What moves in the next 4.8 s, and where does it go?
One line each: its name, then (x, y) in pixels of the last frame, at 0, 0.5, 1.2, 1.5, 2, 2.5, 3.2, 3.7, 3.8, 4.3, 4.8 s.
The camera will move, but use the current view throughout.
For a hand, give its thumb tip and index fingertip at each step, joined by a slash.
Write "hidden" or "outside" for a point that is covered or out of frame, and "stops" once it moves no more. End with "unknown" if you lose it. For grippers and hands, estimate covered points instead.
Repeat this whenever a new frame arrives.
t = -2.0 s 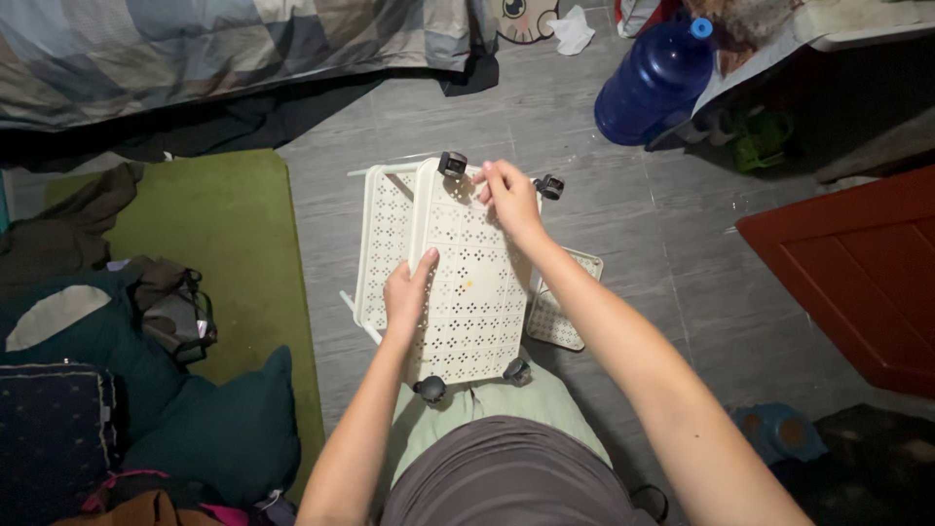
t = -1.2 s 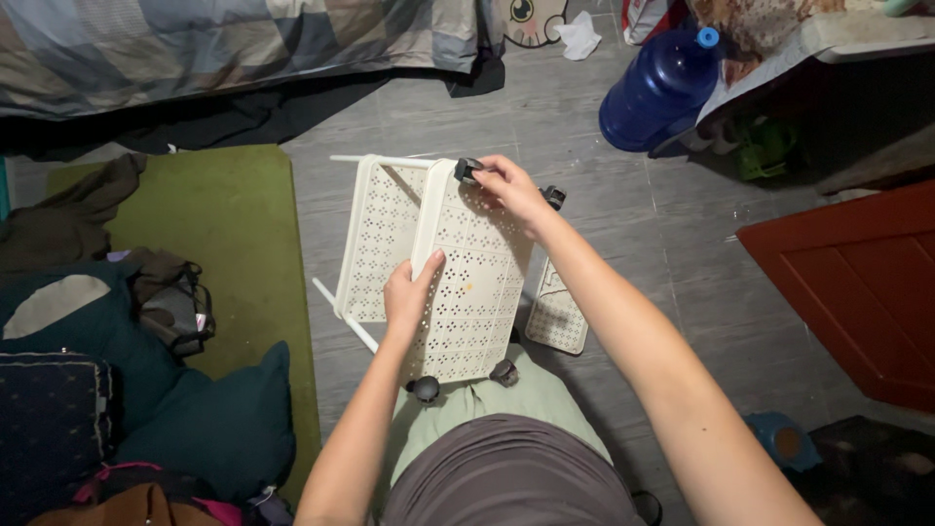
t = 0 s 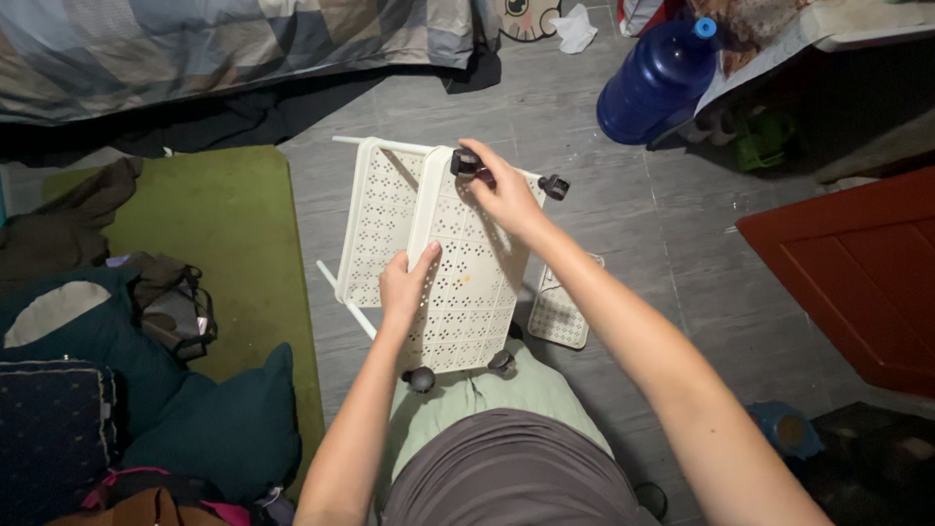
white plastic trolley cart with black casters: (451, 266) (455, 276) (456, 268) (455, 273) (449, 279) (451, 283) (440, 280) (432, 253) (428, 250) (422, 256) (427, 269)
left hand: (434, 247)/(427, 261) (437, 255)/(431, 273) (438, 247)/(433, 259) (434, 253)/(432, 272) (429, 260)/(425, 273) (434, 262)/(428, 274) (437, 266)/(421, 278) (400, 232)/(403, 251) (394, 230)/(400, 245) (382, 235)/(391, 238) (401, 275)/(394, 280)
right hand: (475, 185)/(466, 145) (455, 169)/(479, 179) (485, 197)/(486, 234) (481, 207)/(480, 241) (463, 198)/(462, 154) (454, 203)/(457, 166) (487, 169)/(482, 216) (504, 278)/(512, 282) (506, 288)/(513, 295) (498, 321)/(506, 296) (498, 341)/(499, 327)

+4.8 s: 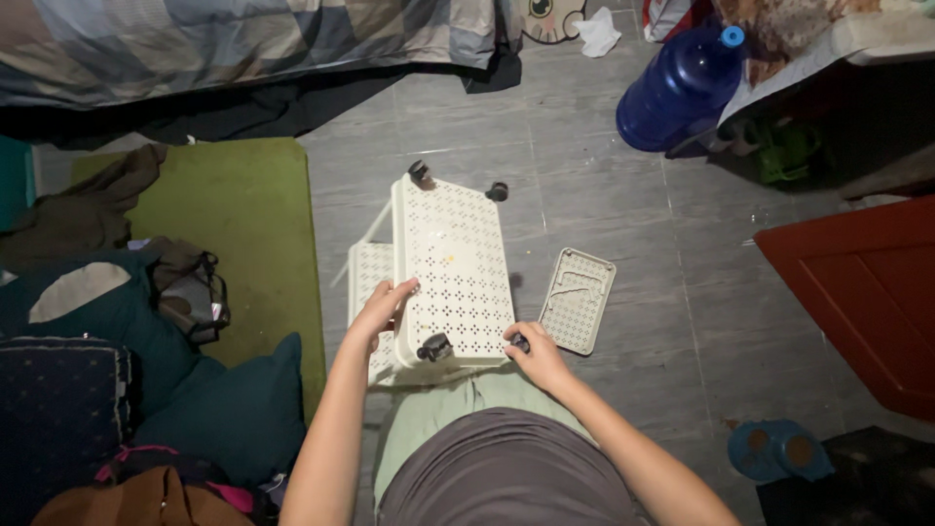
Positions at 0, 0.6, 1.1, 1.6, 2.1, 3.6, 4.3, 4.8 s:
white plastic trolley cart with black casters: (440, 278) (450, 277) (453, 273) (451, 271) (430, 265) (458, 260) (462, 265) (464, 253)
left hand: (414, 283)/(406, 287) (406, 303)/(411, 294) (428, 290)/(435, 288) (436, 286)/(443, 297) (442, 288)/(449, 290) (406, 283)/(423, 283) (406, 292)/(424, 298) (406, 287)/(422, 287)
right hand: (508, 352)/(509, 338) (511, 339)/(513, 326) (471, 310)/(474, 279) (466, 317)/(465, 292) (466, 284)/(473, 278) (452, 321)/(437, 281) (438, 334)/(438, 298) (425, 301)/(451, 296)

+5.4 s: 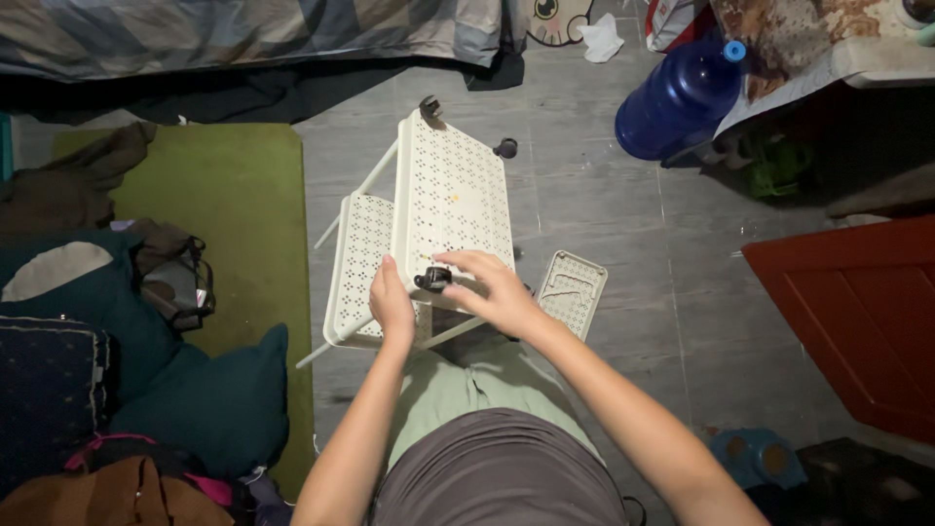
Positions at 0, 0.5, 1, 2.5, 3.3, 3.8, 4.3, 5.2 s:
white plastic trolley cart with black casters: (441, 231) (461, 246) (460, 252) (458, 253) (477, 243) (491, 215) (480, 215) (474, 214)
left hand: (386, 259)/(399, 262) (405, 273)/(420, 281) (411, 279)/(432, 286) (435, 279)/(448, 287) (461, 285)/(456, 272) (451, 279)/(455, 271) (462, 280)/(463, 271) (464, 280)/(463, 266)
right hand: (451, 293)/(443, 261) (431, 317)/(433, 285) (468, 269)/(463, 294) (469, 281)/(468, 283) (495, 328)/(485, 331) (476, 295)/(465, 289) (476, 286)/(463, 283) (479, 275)/(463, 281)

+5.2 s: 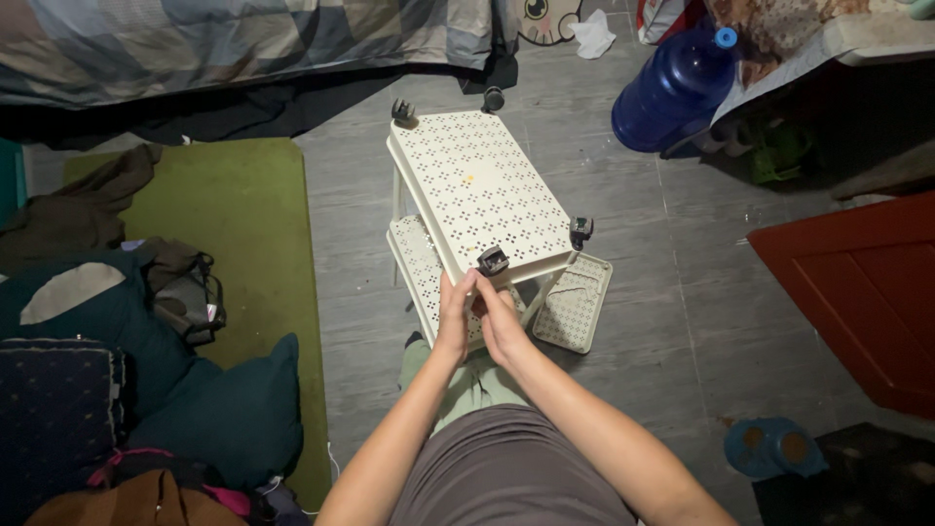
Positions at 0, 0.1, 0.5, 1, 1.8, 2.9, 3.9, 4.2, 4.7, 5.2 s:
left hand: (466, 279)/(465, 266) (473, 278)/(468, 267) (476, 274)/(473, 266) (470, 278)/(464, 269) (458, 279)/(458, 267) (467, 279)/(463, 279) (467, 281)/(459, 274) (462, 282)/(454, 277) stops
right hand: (481, 274)/(466, 281) (485, 277)/(467, 279) (487, 276)/(477, 276) (484, 280)/(479, 270) (492, 283)/(468, 278) (479, 282)/(465, 286) (474, 285)/(459, 286) (468, 286)/(452, 286) stops

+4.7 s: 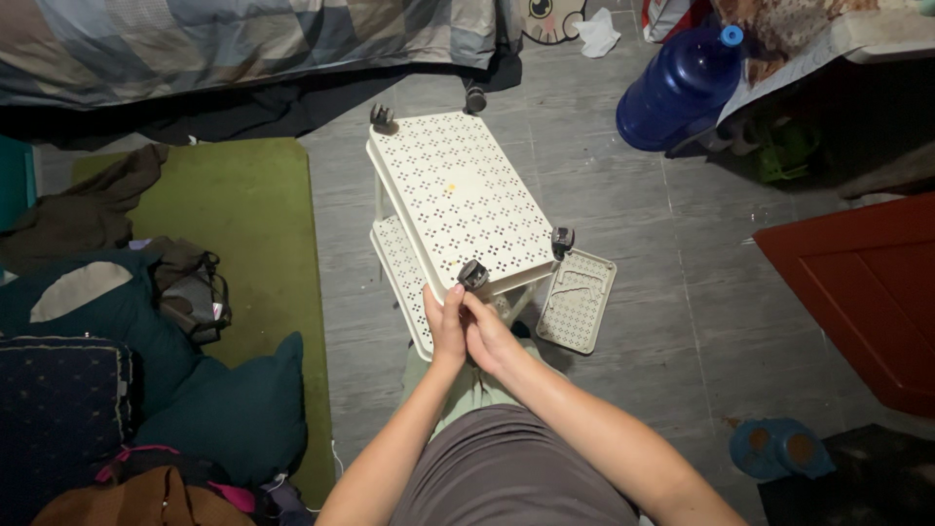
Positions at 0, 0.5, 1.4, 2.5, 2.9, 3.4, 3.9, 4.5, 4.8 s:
white plastic trolley cart with black casters: (456, 218) (459, 226) (462, 227) (468, 228) (474, 227) (472, 222) (471, 223) (471, 229) (462, 231)
left hand: (455, 288)/(450, 279) (454, 290)/(450, 283) (453, 291)/(452, 288) (464, 282)/(460, 279) (464, 282)/(460, 276) (448, 284)/(454, 291) (447, 286)/(451, 291) (441, 284)/(450, 293) (425, 290)/(437, 293)
right hand: (464, 294)/(451, 295) (464, 295)/(454, 296) (465, 298)/(457, 302) (472, 288)/(459, 290) (472, 289)/(460, 290) (464, 291)/(457, 288) (464, 294)/(463, 287) (458, 298)/(452, 298) (475, 314)/(465, 316)

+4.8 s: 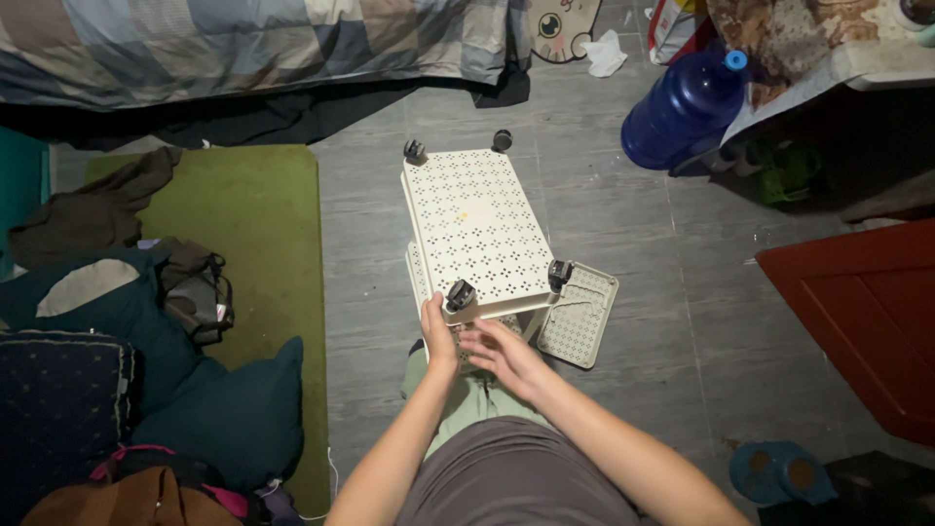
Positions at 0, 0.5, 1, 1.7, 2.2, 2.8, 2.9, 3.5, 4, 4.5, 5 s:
white plastic trolley cart with black casters: (472, 243) (460, 239) (440, 238) (463, 227) (462, 219) (469, 224) (470, 226) (452, 226) (463, 220) (482, 229) (477, 232)
left hand: (434, 299)/(445, 303) (429, 298)/(438, 293) (429, 287)/(429, 289) (424, 282)/(431, 289) (419, 274)/(429, 280) (426, 281)/(431, 291) (429, 286)/(434, 290) (433, 289)/(434, 287) (401, 283)/(413, 283) (413, 288)/(418, 300) (405, 293)/(410, 285)
right hand: (483, 323)/(474, 325) (480, 345)/(487, 316) (460, 319)/(445, 284) (449, 332)/(451, 284) (464, 327)/(445, 274) (441, 328)/(442, 284) (432, 318)/(456, 289) (454, 283)/(478, 324) (458, 307)/(465, 301) (448, 341)/(425, 317) (460, 335)/(425, 318)

